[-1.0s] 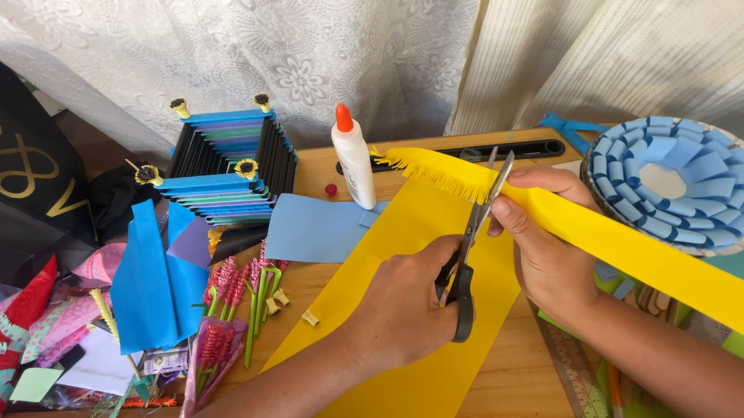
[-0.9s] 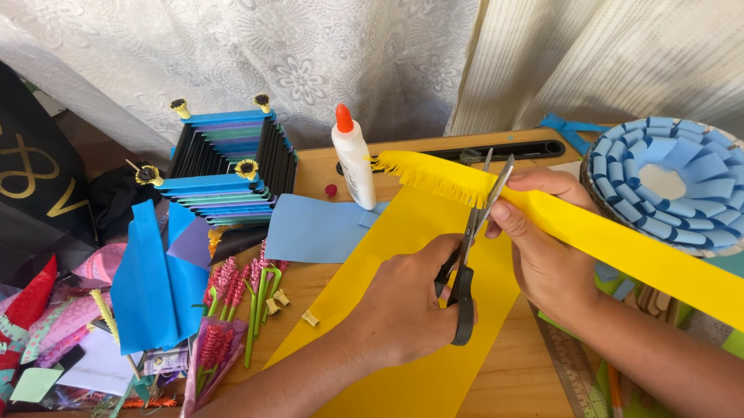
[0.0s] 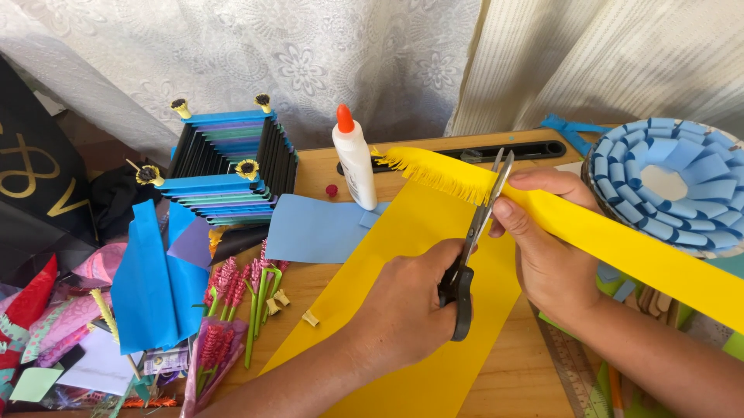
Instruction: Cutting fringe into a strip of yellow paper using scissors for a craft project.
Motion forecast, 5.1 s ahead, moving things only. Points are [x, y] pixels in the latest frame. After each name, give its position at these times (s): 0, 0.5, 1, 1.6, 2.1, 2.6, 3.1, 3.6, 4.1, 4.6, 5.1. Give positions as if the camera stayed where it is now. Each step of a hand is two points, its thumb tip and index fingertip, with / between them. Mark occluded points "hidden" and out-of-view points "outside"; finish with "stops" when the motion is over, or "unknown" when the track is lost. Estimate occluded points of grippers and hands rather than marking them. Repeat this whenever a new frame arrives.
left hand: [453, 302]/[473, 263] [456, 302]/[475, 260] [461, 306]/[479, 265] [466, 307]/[482, 265] [470, 308]/[481, 266] [473, 312]/[480, 266] [464, 311]/[468, 273] [468, 311]/[467, 280] [453, 300]/[469, 272] [463, 312]/[482, 266] [461, 309]/[454, 288]
right hand: [501, 206]/[516, 189] [501, 207]/[516, 188] [501, 209]/[515, 190] [501, 209]/[516, 187] [499, 211]/[514, 191] [501, 211]/[516, 189] [515, 200]/[519, 188] [503, 211]/[515, 191] stops

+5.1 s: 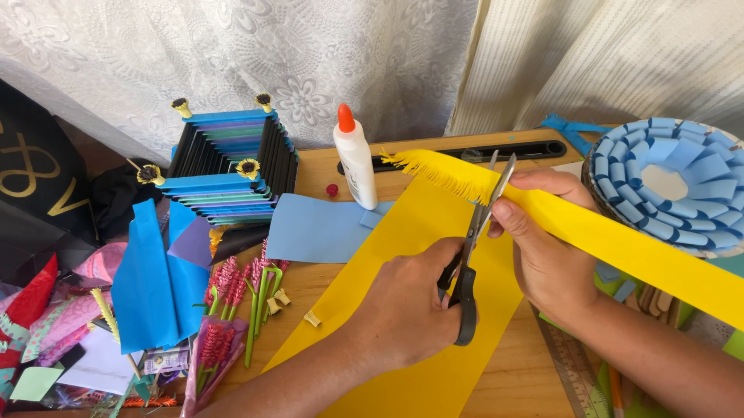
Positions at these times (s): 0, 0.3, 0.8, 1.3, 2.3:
black-handled scissors: [468, 247] [471, 249] [471, 251] [475, 249] [407, 216]
fringed yellow paper strip: [561, 217] [562, 218] [564, 207] [581, 183] [601, 171]
left hand: [462, 308]/[455, 287] [471, 311]/[480, 266] [467, 308]/[472, 272] [473, 313]/[471, 267] [454, 246]/[428, 196]
right hand: [499, 209]/[517, 188] [501, 211]/[516, 190] [516, 200]/[522, 179] [549, 175]/[545, 148] [564, 157]/[561, 145]

